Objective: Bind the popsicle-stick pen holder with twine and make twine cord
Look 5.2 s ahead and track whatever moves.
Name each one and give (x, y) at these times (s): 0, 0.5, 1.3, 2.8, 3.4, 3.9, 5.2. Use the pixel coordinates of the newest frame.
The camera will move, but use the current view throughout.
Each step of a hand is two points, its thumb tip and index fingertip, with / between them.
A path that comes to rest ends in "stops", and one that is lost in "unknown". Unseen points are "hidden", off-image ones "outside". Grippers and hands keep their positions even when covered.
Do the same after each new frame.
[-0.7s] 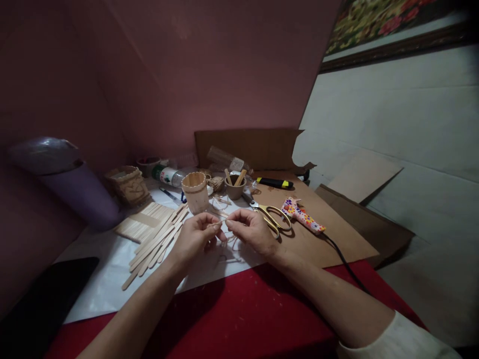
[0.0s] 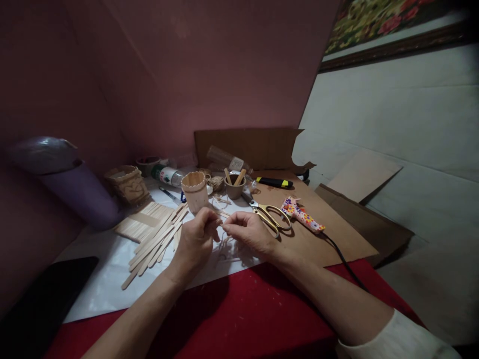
left hand: (219, 221)/(220, 226) (217, 213)/(210, 220) (212, 218)/(216, 216) (226, 225)/(221, 224) (228, 226)/(227, 227) (219, 216)/(215, 221) (219, 218)/(217, 224)

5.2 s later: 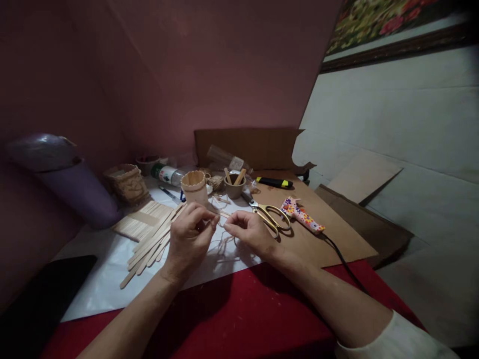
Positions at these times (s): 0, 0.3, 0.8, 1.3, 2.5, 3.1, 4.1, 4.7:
left hand: (218, 218)/(216, 224) (217, 218)/(215, 224) (209, 209)/(204, 215) (203, 213)/(201, 206) (222, 221)/(222, 214) (222, 216)/(221, 219) (226, 234)/(228, 231) (218, 222)/(212, 227)

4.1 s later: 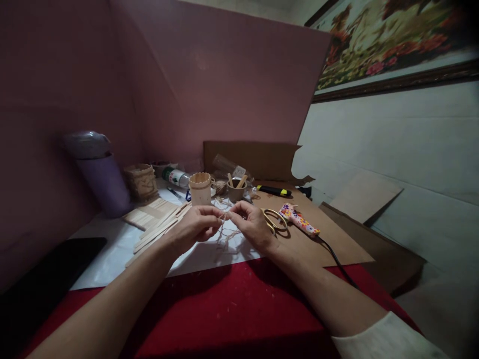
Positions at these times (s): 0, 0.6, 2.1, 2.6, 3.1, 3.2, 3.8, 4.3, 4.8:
left hand: (225, 222)/(227, 221) (219, 215)/(213, 218) (223, 216)/(222, 213) (227, 213)/(221, 216) (212, 200)/(215, 226) (215, 202)/(217, 226) (220, 218)/(222, 219) (223, 225)/(228, 224) (220, 201)/(220, 215)
right hand: (229, 213)/(230, 217) (226, 219)/(227, 223) (227, 217)/(229, 221) (225, 216)/(226, 220) (227, 216)/(228, 219) (227, 216)/(229, 220) (227, 216)/(228, 221) (230, 209)/(227, 215) (244, 202)/(240, 199)

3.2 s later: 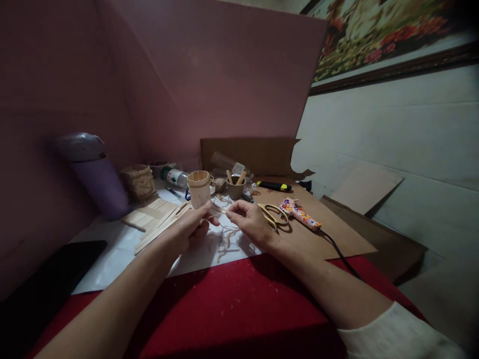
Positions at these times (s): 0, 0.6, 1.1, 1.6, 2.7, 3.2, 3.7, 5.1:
left hand: (214, 200)/(217, 224) (220, 216)/(222, 217) (224, 223)/(229, 221) (219, 198)/(220, 213) (220, 206)/(219, 217) (214, 207)/(206, 201) (227, 220)/(218, 218) (227, 210)/(222, 226)
right hand: (227, 213)/(229, 217) (227, 213)/(229, 218) (230, 206)/(227, 212) (244, 198)/(239, 195) (250, 193)/(249, 186) (251, 193)/(250, 186) (247, 195)/(245, 187) (244, 204)/(241, 198)

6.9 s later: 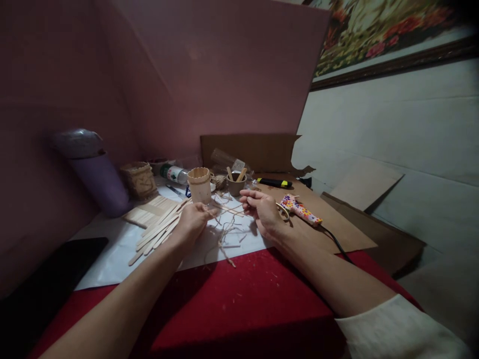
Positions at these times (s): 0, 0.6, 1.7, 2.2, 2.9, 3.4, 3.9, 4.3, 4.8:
left hand: (222, 209)/(211, 215) (232, 215)/(228, 219) (211, 203)/(215, 216) (213, 204)/(204, 213) (227, 206)/(228, 220) (229, 205)/(228, 210) (213, 202)/(213, 222) (219, 210)/(214, 223) (228, 213)/(230, 218)

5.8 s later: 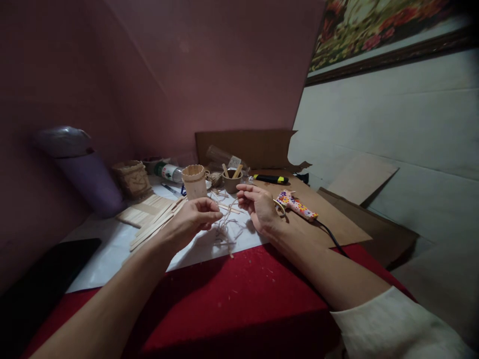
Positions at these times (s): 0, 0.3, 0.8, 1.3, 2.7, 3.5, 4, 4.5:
left hand: (224, 217)/(218, 213) (220, 211)/(218, 211) (214, 198)/(209, 204) (218, 207)/(214, 211) (218, 203)/(212, 213) (195, 201)/(199, 194) (227, 207)/(222, 209) (226, 208)/(225, 212)

